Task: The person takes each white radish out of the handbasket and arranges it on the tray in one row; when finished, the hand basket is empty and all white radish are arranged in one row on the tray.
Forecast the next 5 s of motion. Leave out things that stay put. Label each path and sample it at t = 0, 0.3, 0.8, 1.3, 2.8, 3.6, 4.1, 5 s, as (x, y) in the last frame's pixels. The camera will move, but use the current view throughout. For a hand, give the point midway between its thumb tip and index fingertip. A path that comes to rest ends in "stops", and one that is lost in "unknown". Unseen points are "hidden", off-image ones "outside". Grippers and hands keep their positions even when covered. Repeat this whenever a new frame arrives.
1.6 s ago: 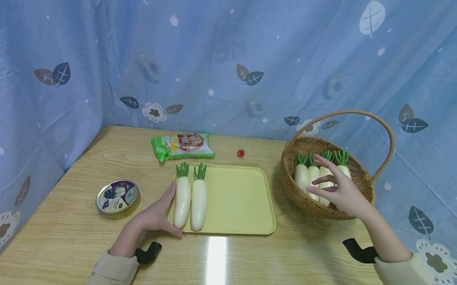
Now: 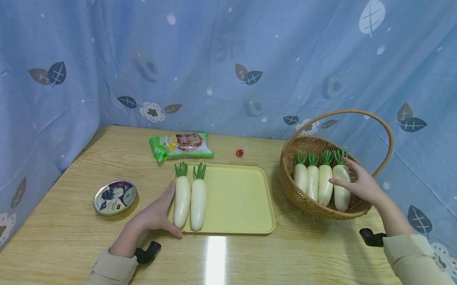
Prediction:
white radish with green top: (342, 184) (342, 184) (340, 183) (340, 182) (330, 176) (311, 180) (302, 186) (277, 189)
right hand: (341, 168) (340, 169) (338, 171) (337, 172) (336, 162) (315, 166) (304, 172) (276, 178)

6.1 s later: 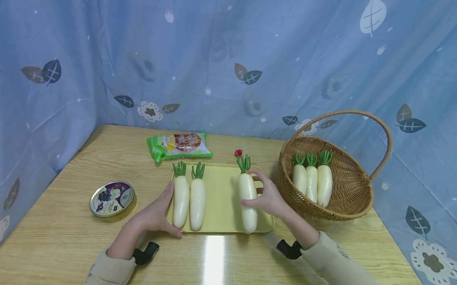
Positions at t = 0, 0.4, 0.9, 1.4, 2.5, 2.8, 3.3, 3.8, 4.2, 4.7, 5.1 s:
white radish with green top: (248, 199) (237, 198) (227, 199) (216, 200) stops
right hand: (244, 188) (233, 187) (222, 190) (212, 190) (208, 190) (210, 190) (208, 191) (212, 189) (218, 185) (227, 180) (240, 176)

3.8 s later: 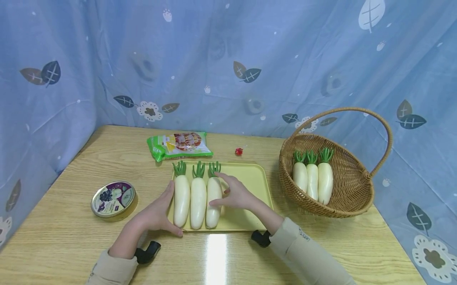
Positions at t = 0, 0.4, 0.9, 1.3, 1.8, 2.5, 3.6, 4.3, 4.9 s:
right hand: (213, 188) (219, 183) (228, 179) (240, 174) (259, 172) (289, 166) (321, 165) (328, 169) (327, 171)

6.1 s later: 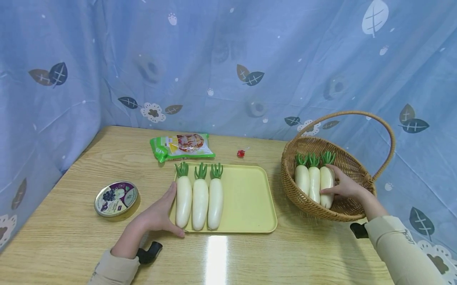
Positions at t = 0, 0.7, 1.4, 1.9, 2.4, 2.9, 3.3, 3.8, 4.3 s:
white radish with green top: (327, 184) (330, 183) (337, 176) (338, 174) (335, 174) (330, 177) (326, 182) (315, 188) (300, 188)
right hand: (326, 178) (331, 176) (339, 168) (342, 165) (338, 164) (331, 168) (327, 173) (315, 179) (300, 181)

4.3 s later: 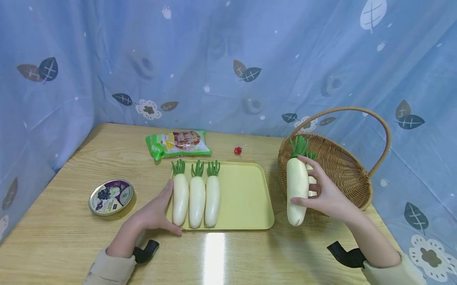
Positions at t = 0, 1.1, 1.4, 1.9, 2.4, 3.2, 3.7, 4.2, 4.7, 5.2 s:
white radish with green top: (297, 187) (261, 193) (254, 193) (244, 195) (237, 196) (230, 198) stops
right hand: (297, 179) (259, 185) (253, 185) (242, 187) (235, 190) (226, 191) stops

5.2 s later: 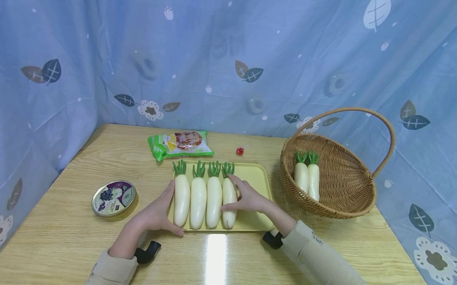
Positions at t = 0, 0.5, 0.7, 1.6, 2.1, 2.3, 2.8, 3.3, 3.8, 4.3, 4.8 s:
right hand: (226, 191) (234, 187) (237, 186) (251, 181) (265, 175) (273, 172) (292, 163) (311, 155) (318, 153) (317, 158) (315, 165)

